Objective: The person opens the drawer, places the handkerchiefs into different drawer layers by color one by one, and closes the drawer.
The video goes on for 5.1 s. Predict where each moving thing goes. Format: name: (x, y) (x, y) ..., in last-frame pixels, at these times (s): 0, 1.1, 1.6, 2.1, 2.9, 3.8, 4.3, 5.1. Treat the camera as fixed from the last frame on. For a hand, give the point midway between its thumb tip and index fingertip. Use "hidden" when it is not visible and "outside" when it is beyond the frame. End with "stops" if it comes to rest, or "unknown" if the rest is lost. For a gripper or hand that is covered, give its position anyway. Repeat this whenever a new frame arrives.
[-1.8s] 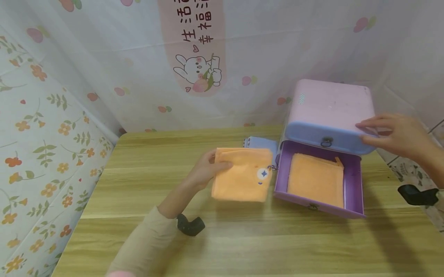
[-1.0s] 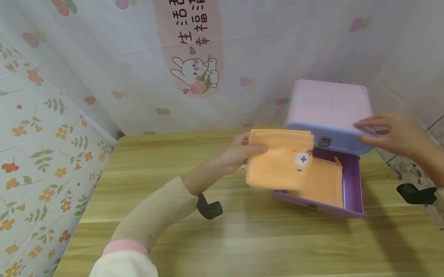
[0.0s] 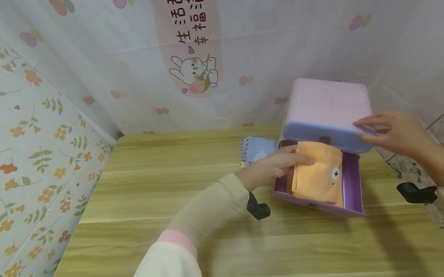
orange handkerchief with bear face: (317, 172) (328, 177) (321, 179) stops
left hand: (318, 159) (323, 159) (312, 151) (308, 139) (304, 153) (303, 215) (310, 214) (314, 214)

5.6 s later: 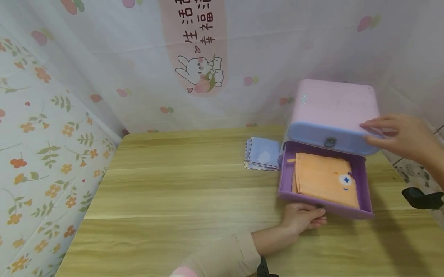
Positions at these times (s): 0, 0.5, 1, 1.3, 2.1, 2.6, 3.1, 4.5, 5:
purple drawer with ring pull: (325, 183) (324, 170) (325, 164) (325, 163) (323, 157) stops
left hand: (326, 212) (324, 188) (327, 177) (327, 174) (325, 161) (326, 159) (326, 160) (309, 172) (315, 173)

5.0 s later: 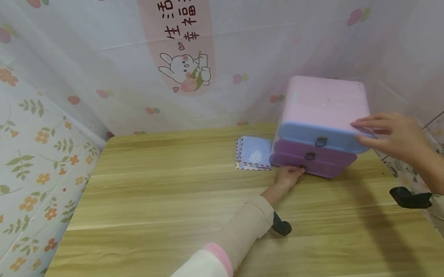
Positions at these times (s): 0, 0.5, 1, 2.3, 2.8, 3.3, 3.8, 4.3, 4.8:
purple drawer with ring pull: (305, 168) (307, 168) (306, 167) (305, 179) (308, 186) stops
left hand: (307, 172) (306, 174) (307, 172) (302, 196) (307, 212) (306, 221) (286, 194) (253, 150) (242, 151)

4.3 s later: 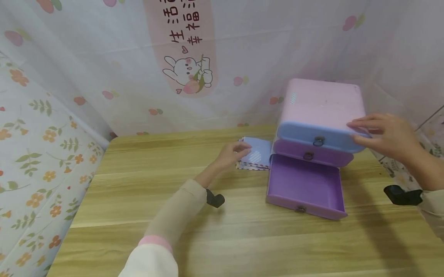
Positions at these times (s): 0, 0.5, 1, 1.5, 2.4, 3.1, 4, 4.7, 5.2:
blue handkerchief with striped trim: (255, 153) (255, 153) (254, 154) (254, 153) (255, 153) (251, 155) (246, 157) (268, 164) (291, 173)
left hand: (253, 149) (243, 151) (244, 152) (245, 155) (247, 152) (244, 153) (242, 154) (262, 160) (285, 169)

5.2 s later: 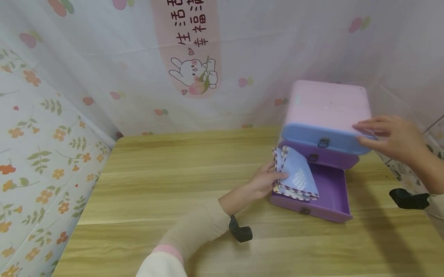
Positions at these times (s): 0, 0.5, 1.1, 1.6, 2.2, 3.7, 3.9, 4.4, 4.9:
blue handkerchief with striped trim: (295, 174) (302, 182) (306, 182) (307, 182) (303, 182) stops
left hand: (290, 170) (299, 176) (299, 178) (298, 174) (307, 178) (307, 218) (310, 219) (313, 216) (312, 199)

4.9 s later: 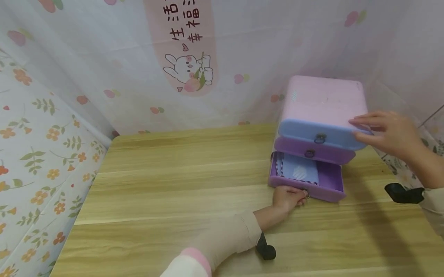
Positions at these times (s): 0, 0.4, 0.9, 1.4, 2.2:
purple drawer with ring pull: (307, 177) (306, 171) (306, 167) stops
left hand: (309, 195) (310, 183) (309, 174) stops

